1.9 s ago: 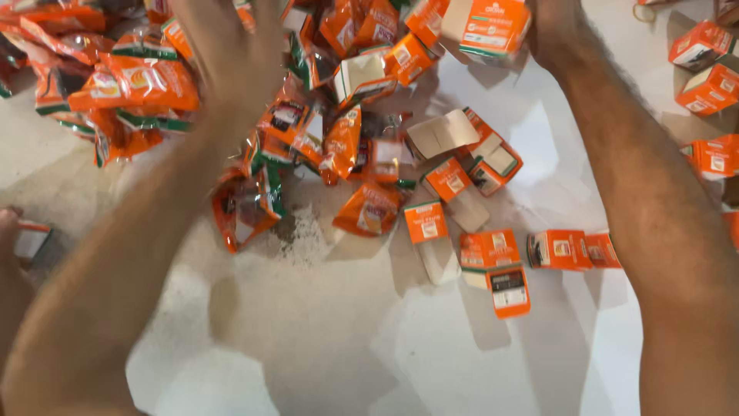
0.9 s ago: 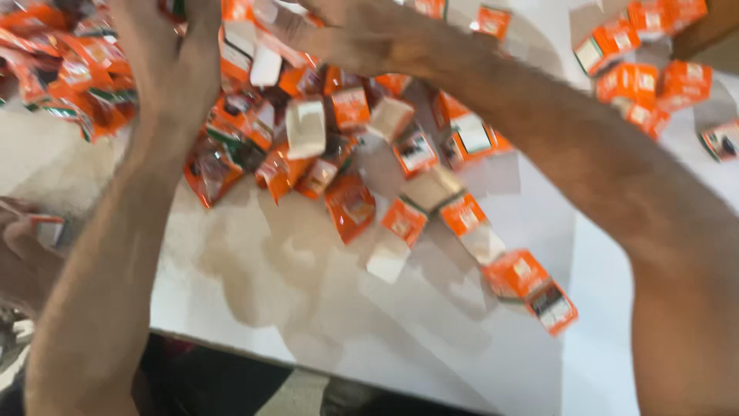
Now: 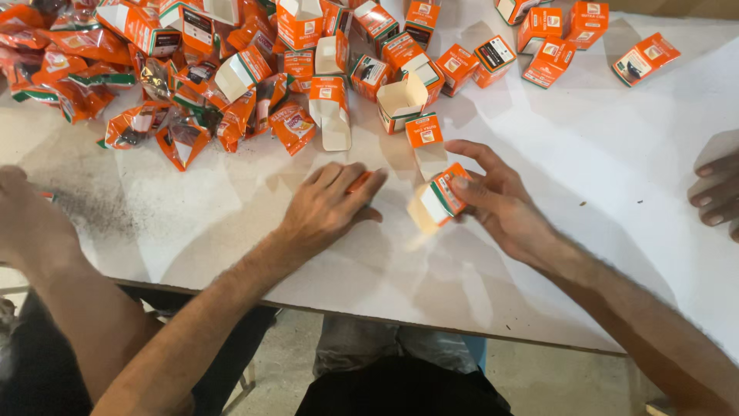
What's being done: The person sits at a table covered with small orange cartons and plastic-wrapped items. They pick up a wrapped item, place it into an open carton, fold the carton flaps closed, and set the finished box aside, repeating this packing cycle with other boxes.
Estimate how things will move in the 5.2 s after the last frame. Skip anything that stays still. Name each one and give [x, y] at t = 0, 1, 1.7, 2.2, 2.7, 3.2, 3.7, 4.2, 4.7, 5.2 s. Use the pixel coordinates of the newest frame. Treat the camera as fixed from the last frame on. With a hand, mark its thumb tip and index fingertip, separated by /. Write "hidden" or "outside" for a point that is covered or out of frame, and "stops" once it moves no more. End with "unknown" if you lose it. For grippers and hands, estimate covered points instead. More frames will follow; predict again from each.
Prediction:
small orange carton: [441, 196] [405, 207] [394, 209] [391, 208] [391, 206] [397, 208] [401, 215] [404, 212] [573, 86] [573, 86]
small orange carton: [426, 139] [426, 139] [426, 139] [426, 139] [426, 139] [426, 139] [426, 139] [426, 139] [453, 156] [409, 194]
orange plastic-wrapped item: [359, 181] [390, 244] [372, 251] [397, 211] [387, 196] [397, 202] hidden hidden hidden hidden
orange plastic-wrapped item: [292, 125] [292, 125] [292, 125] [292, 125] [292, 125] [292, 125] [292, 125] [292, 125] [292, 125] [309, 142]
left hand: [378, 210]/[382, 160] [379, 241]/[379, 240] [377, 243]/[361, 242] [388, 211]/[387, 193] [397, 196]/[385, 193] [396, 203]/[395, 197] [389, 227]/[396, 216] [389, 233]/[404, 208] [450, 172]/[453, 127] [287, 150]/[299, 114]
right hand: [451, 194]/[447, 153] [407, 229]/[416, 189] [400, 236]/[405, 186] [399, 240]/[407, 194] [405, 231]/[411, 189] [409, 231]/[409, 208] [405, 226]/[416, 198] [412, 222]/[405, 185] [461, 170]/[464, 150] [408, 213]/[419, 168]

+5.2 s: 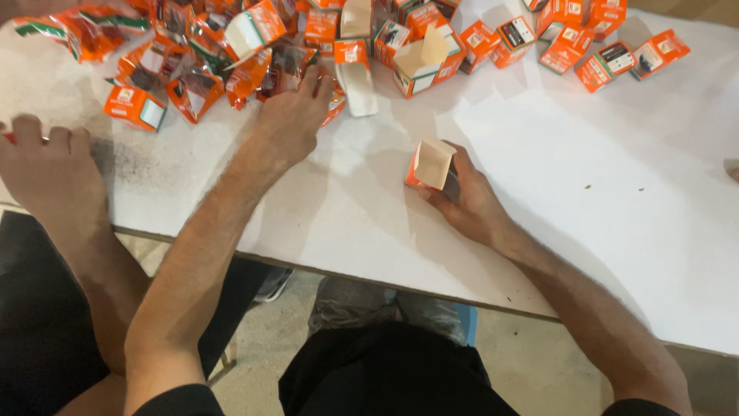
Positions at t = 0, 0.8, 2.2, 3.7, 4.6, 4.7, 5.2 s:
small orange carton: [430, 165] [444, 184] [415, 179] [424, 169] [555, 59] stops
small orange carton: [353, 72] [353, 72] [353, 72] [353, 72] [404, 164] [412, 159] [416, 152]
orange plastic-wrapped item: [330, 104] [429, 184] [414, 179] hidden hidden hidden hidden
orange plastic-wrapped item: [289, 67] [289, 67] [289, 67] [289, 67] [304, 70] [337, 101] [427, 170]
left hand: [301, 118]/[318, 81] [426, 181]/[413, 176] [397, 166]/[405, 166] [392, 181]/[398, 158] [318, 88]/[312, 60] [332, 116]/[335, 94] [408, 193]/[417, 162]
right hand: [422, 191]/[436, 146] [417, 203]/[424, 169] [416, 202]/[418, 171] [439, 192]/[435, 168] [418, 198]/[422, 150] [419, 198]/[424, 152] [414, 199]/[420, 156]

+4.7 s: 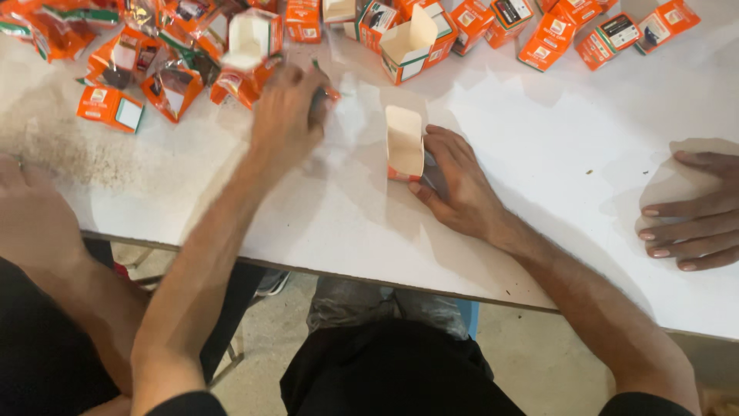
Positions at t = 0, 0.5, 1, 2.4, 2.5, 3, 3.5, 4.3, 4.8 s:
small orange carton: [404, 150] [408, 142] [404, 161] [401, 162] [407, 162] [507, 68] [521, 58] stops
small orange carton: [408, 49] [408, 49] [408, 49] [408, 49] [408, 49] [408, 49] [440, 135] [414, 149] [413, 151]
small orange carton: [248, 40] [248, 40] [248, 40] [248, 40] [248, 40] [248, 40] [259, 19] [328, 44] [328, 44]
orange plastic-wrapped item: [322, 92] [412, 165] [415, 160] hidden hidden hidden hidden hidden hidden
orange plastic-wrapped item: [239, 84] [239, 84] [239, 84] [239, 84] [239, 84] [239, 84] [239, 84] [362, 150] [419, 149]
left hand: [321, 106]/[322, 84] [401, 185]/[409, 153] [407, 151]/[394, 131] [397, 180]/[401, 164] [397, 184]/[401, 171] [397, 106]/[399, 54] [312, 60]/[300, 43] [363, 161]/[351, 137] [405, 155]/[411, 136]
right hand: [414, 189]/[417, 142] [408, 191]/[412, 147] [408, 188]/[419, 139] [409, 183]/[418, 155] [410, 184]/[414, 158] [451, 146]/[476, 94] [425, 161]/[461, 107] [421, 177]/[418, 140] [420, 183]/[414, 132]

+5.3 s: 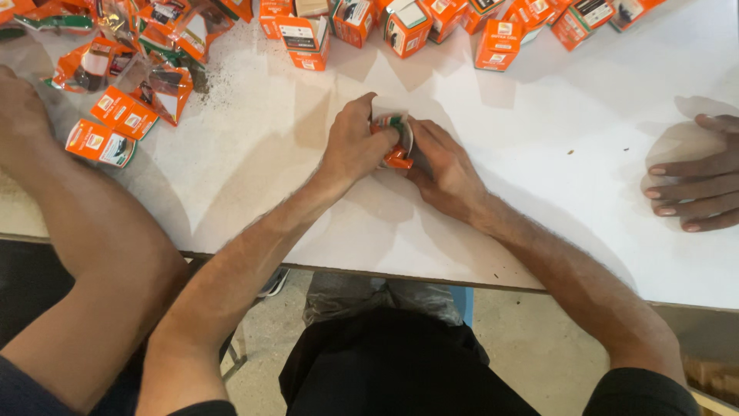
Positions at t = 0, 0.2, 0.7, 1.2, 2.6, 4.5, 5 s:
small orange carton: [393, 142] [390, 138] [394, 142] [389, 137] [394, 146] [577, 27] [577, 27]
small orange carton: [408, 27] [408, 27] [408, 27] [408, 27] [408, 27] [425, 102] [402, 145]
orange plastic-wrapped item: [167, 92] [167, 92] [167, 92] [167, 92] [167, 92] [167, 92] [271, 107]
left hand: [390, 128]/[375, 101] [390, 137]/[375, 101] [392, 153]/[385, 126] [388, 129]/[374, 121] [389, 172]/[393, 157] [237, 54]/[204, 7] [285, 125]/[268, 107]
right hand: [406, 176]/[402, 120] [404, 171]/[399, 119] [401, 173]/[402, 118] [403, 170]/[412, 111] [401, 167]/[404, 139] [423, 125]/[433, 81] [406, 168]/[412, 127]

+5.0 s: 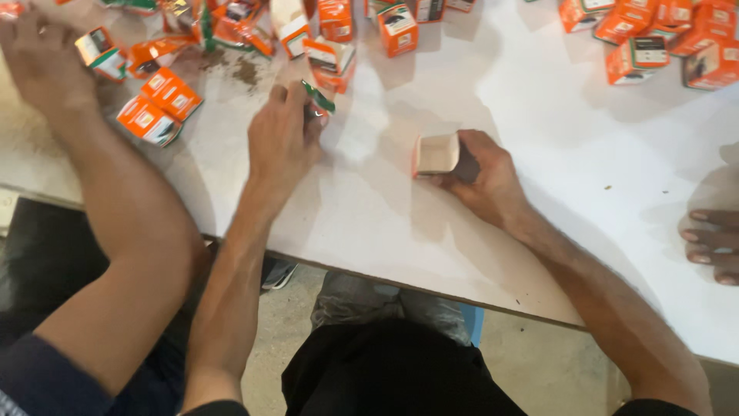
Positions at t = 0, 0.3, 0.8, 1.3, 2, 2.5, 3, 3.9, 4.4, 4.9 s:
small orange carton: [436, 156] [452, 170] [435, 158] [424, 154] [430, 156] [432, 152] [564, 19] stops
small orange carton: [329, 64] [329, 64] [329, 64] [329, 64] [329, 64] [329, 64] [419, 130] [440, 141] [449, 153] [433, 144]
orange plastic-wrapped item: [315, 102] [440, 161] [437, 153] [423, 144] hidden hidden hidden hidden hidden hidden
orange plastic-wrapped item: [242, 31] [242, 31] [242, 31] [242, 31] [242, 31] [242, 31] [242, 31] [301, 18] [443, 142] [432, 145]
left hand: [319, 122]/[305, 101] [417, 178]/[430, 155] [422, 155]/[419, 144] [411, 148]/[418, 142] [418, 177]/[428, 151] [410, 183]/[423, 165] [400, 123]/[395, 57] [308, 53]/[297, 15] [438, 168]/[444, 140] [425, 137]/[409, 106]
right hand: [435, 180]/[447, 140] [431, 188]/[437, 147] [422, 188]/[427, 149] [425, 184]/[429, 140] [426, 179]/[449, 145] [430, 182]/[431, 164] [419, 172]/[459, 87] [431, 169]/[443, 113] [427, 179]/[446, 136] [426, 180]/[445, 128]

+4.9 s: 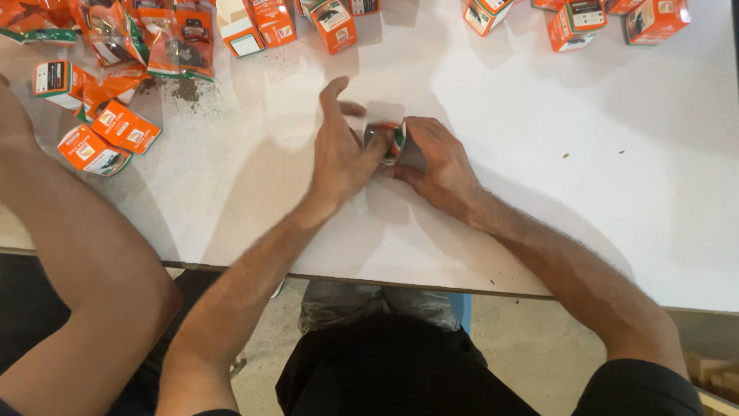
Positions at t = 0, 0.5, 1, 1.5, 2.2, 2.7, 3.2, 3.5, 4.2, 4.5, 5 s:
small orange carton: [386, 142] [381, 141] [383, 148] [379, 142] [502, 24] stops
small orange carton: [240, 30] [240, 30] [240, 30] [240, 30] [295, 65] [375, 129] [399, 135] [386, 130] [378, 130] stops
orange plastic-wrapped item: [181, 43] [181, 43] [181, 43] [181, 43] [181, 43] [204, 28] [386, 131] [389, 132] [376, 130] [377, 132] hidden
left hand: [384, 133]/[363, 104] [366, 130]/[376, 132] [380, 166]/[383, 145] [381, 176]/[380, 160] [310, 82]/[298, 42] [229, 62]/[196, 34] [376, 148]/[387, 124] [387, 136]/[385, 124] [365, 117]/[378, 120] [379, 122]/[381, 110] [376, 149]/[382, 124]
right hand: [392, 175]/[402, 122] [397, 168]/[390, 133] [394, 166]/[410, 127] [396, 167]/[390, 149] [384, 157]/[404, 86] [381, 160]/[388, 111] [388, 161]/[391, 119] [386, 163]/[387, 118] [388, 161]/[384, 116] [388, 159]/[396, 128] [389, 155]/[411, 130]

